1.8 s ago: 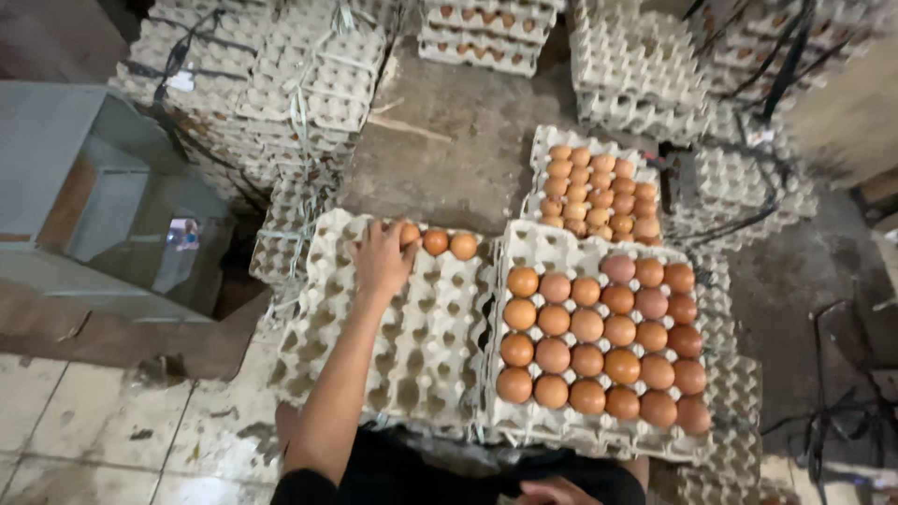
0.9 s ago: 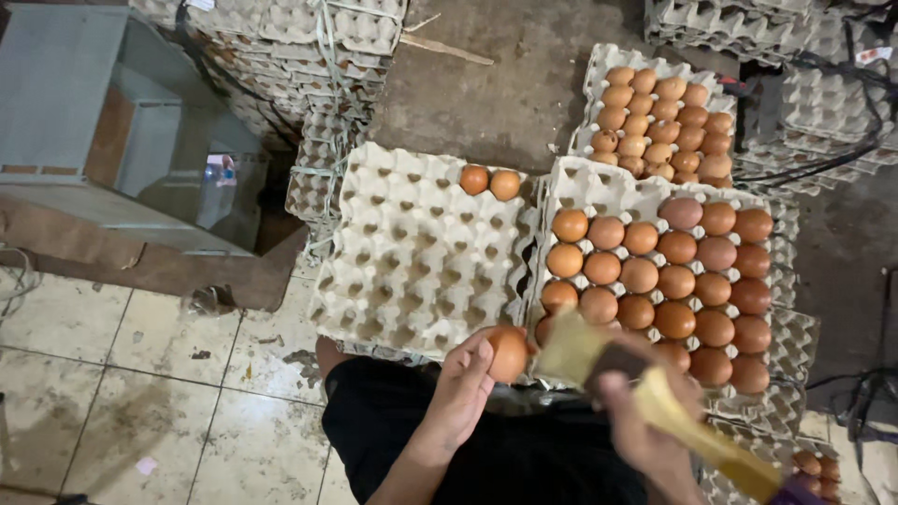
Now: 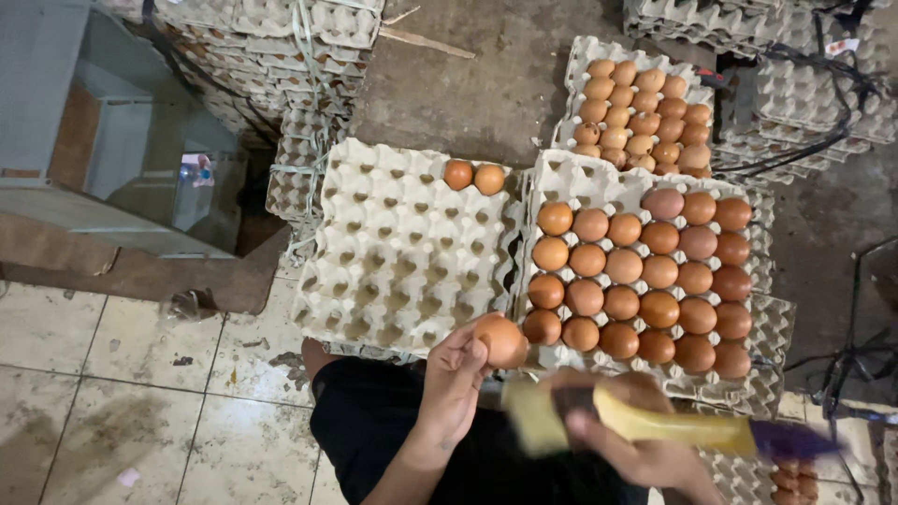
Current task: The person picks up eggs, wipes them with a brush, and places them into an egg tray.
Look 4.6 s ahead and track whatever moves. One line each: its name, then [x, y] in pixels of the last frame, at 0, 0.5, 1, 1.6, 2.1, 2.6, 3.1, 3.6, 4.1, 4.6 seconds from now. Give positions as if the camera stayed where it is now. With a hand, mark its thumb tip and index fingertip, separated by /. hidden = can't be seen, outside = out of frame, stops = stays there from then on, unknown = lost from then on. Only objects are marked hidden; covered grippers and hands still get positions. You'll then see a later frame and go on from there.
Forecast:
brown egg: [500, 341] [505, 347] [504, 351] [520, 359] [529, 368] [527, 374] [523, 377] [523, 377] [527, 364] [531, 372]
brush with yellow and purple handle: [652, 426] [662, 414] [694, 394] [674, 424] [686, 422] [701, 431] [705, 446] [688, 434] [657, 456] [680, 471]
left hand: [481, 344]/[497, 319] [504, 356]/[509, 320] [520, 370]/[507, 329] [533, 363]/[521, 342] [547, 381]/[527, 346] [545, 409]/[519, 349] [545, 425]/[522, 348] [549, 424]/[528, 344] [547, 375]/[521, 342] [538, 377]/[525, 346]
right hand: [572, 399]/[560, 365] [582, 383]/[588, 382] [602, 393]/[580, 352] [584, 412]/[565, 380] [594, 417]/[570, 392] [613, 406]/[590, 363] [610, 428]/[587, 378] [604, 411]/[588, 369] [587, 427]/[569, 391] [583, 437]/[554, 405]

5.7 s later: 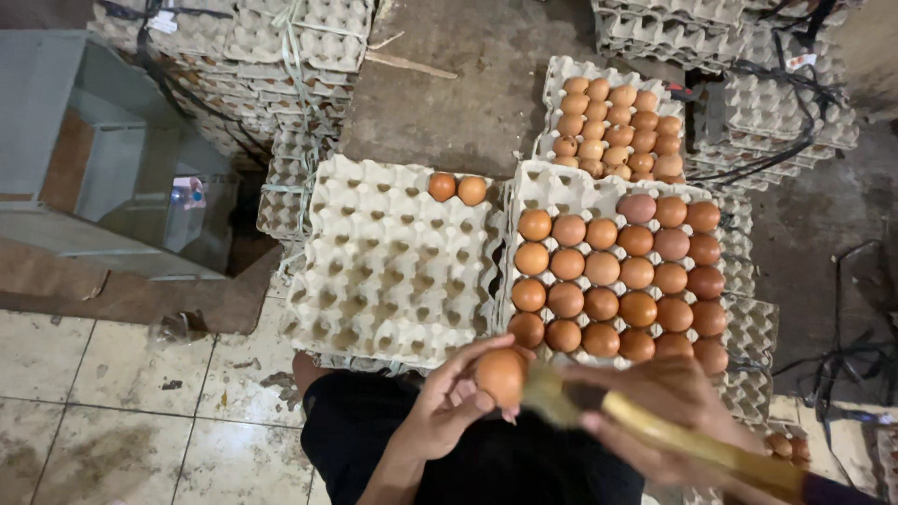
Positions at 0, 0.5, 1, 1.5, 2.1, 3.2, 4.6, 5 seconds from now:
brown egg: [500, 377] [496, 394] [501, 374] [496, 373] [509, 376] [490, 358] [508, 361] [496, 355]
brush with yellow and purple handle: [673, 436] [694, 437] [656, 449] [645, 422] [669, 407] [687, 425] [629, 400] [660, 429]
left hand: [489, 397]/[509, 339] [464, 393]/[519, 363] [483, 386]/[499, 333] [479, 392]/[489, 338] [528, 407]/[506, 345] [508, 364]/[501, 321] [504, 361]/[506, 341] [474, 364]/[502, 327]
right hand: [585, 422]/[560, 380] [591, 434]/[565, 395] [579, 418]/[568, 380] [582, 399]/[572, 360] [593, 380]/[584, 336] [613, 400]/[606, 347] [567, 383]/[560, 353] [584, 403]/[571, 359]

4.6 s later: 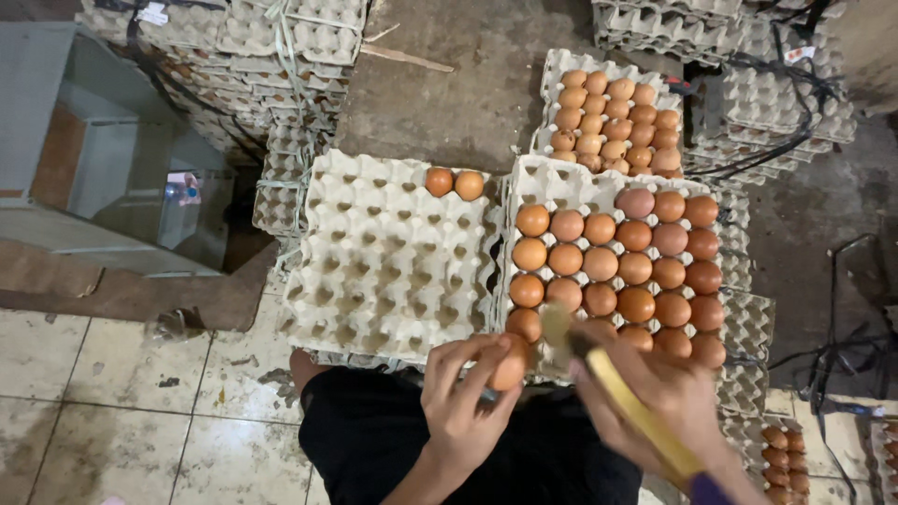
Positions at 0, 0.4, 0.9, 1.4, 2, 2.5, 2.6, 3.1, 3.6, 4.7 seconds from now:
brown egg: [508, 362] [495, 356] [494, 361] [510, 370] [506, 365] [530, 373] [539, 363] hidden hidden [604, 198]
brush with yellow and purple handle: [629, 401] [660, 430] [668, 424] [639, 438] [635, 389] [592, 409] [598, 394] [612, 193] [605, 186] [693, 443]
left hand: [503, 362]/[505, 342] [473, 365]/[501, 328] [476, 379]/[496, 332] [521, 375]/[499, 347] [512, 377]/[513, 338] [515, 377]/[528, 329] [507, 364]/[527, 326] [497, 389]/[516, 388] [479, 403]/[484, 404] [472, 205]/[476, 160]
right hand: [567, 385]/[559, 354] [584, 404]/[570, 360] [581, 418]/[562, 376] [564, 420]/[542, 387] [577, 353]/[563, 313] [530, 410]/[531, 342] [541, 390]/[552, 344] [607, 207]/[622, 192] [598, 204]/[610, 187] [640, 423]/[590, 411]

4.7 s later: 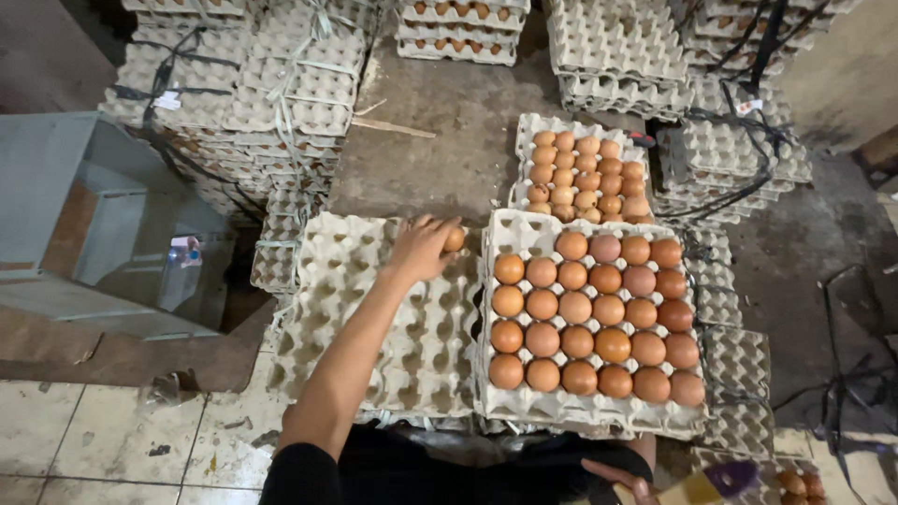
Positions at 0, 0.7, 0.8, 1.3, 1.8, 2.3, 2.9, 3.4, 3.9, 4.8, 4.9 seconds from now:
light brown egg: [453, 238] [466, 309] [470, 337] [472, 398] [472, 386] [474, 399] [474, 404] [475, 404] [470, 405] [481, 403] [471, 403]
brush with yellow and purple handle: [690, 490] [651, 448] [647, 436] [609, 436] [623, 445] [638, 426] [623, 442] [621, 414] [632, 465] [605, 458] [655, 437]
left hand: [455, 258]/[457, 217] [458, 311]/[470, 293] [458, 338]/[475, 319] [482, 410]/[491, 383] [491, 403]/[475, 373] [506, 429]/[477, 380] [494, 442]/[488, 381] [499, 443]/[490, 379] [485, 442]/[486, 384] [513, 418]/[491, 381] [507, 415]/[482, 382]
right hand: [635, 470]/[585, 460] [590, 432]/[575, 394] [587, 416]/[581, 380] [545, 417]/[533, 387] [540, 422]/[531, 387] [557, 385]/[553, 352] [543, 444]/[520, 417] [551, 422]/[530, 387] [546, 449]/[528, 411] [525, 456]/[499, 427] [576, 409]/[570, 370]

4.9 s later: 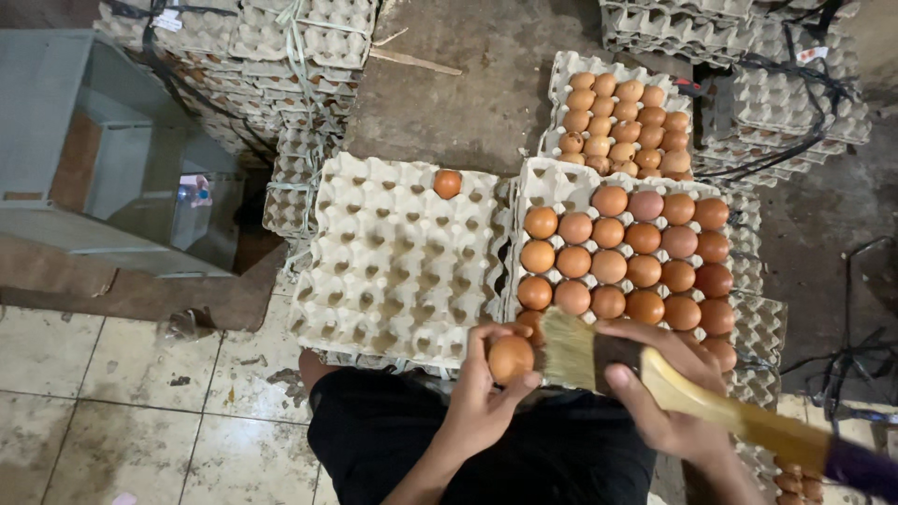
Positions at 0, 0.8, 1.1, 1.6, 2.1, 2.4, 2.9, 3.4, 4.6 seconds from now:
light brown egg: [511, 359] [513, 358] [515, 356] [510, 352] [525, 363] [525, 354] [504, 343] [509, 342] [549, 285]
brush with yellow and purple handle: [702, 403] [679, 399] [630, 459] [656, 413] [664, 386] [632, 399] [680, 385] [679, 395] [586, 305]
left hand: [538, 371]/[510, 336] [532, 372]/[511, 327] [528, 361]/[511, 335] [484, 340]/[518, 341] [540, 385]/[526, 343] [543, 356]/[520, 334] [501, 350]/[510, 318] [536, 361]/[503, 321] [522, 356]/[484, 325]
right hand: [615, 369]/[610, 329] [602, 359]/[601, 324] [545, 433]/[533, 407] [572, 394]/[550, 357] [587, 372]/[572, 339] [572, 355]/[568, 320] [585, 362]/[569, 329] [592, 358]/[583, 321] [565, 299]/[568, 273]

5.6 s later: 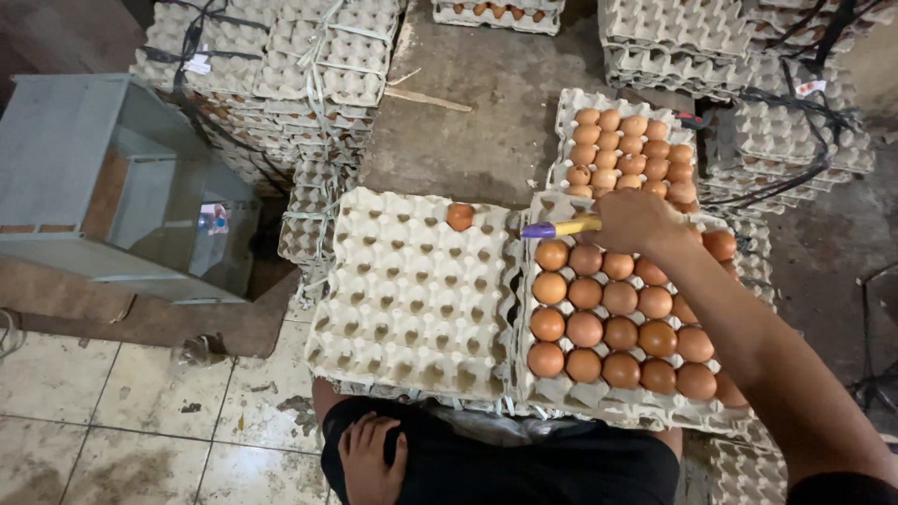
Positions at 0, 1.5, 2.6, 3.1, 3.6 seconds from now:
dark brown egg: [460, 216] [496, 374] [523, 409] [516, 399] [518, 402]
brush with yellow and purple handle: [575, 226] [570, 430] [695, 476] [684, 466] [674, 485]
left hand: [402, 434]/[399, 424] [507, 394]/[498, 350] [534, 440]/[531, 381] [530, 417]/[525, 375] [530, 413]/[516, 376]
right hand: [581, 237]/[605, 227] [529, 407]/[542, 348] [618, 455]/[646, 473] [608, 447]/[613, 429] [594, 434]/[594, 431]

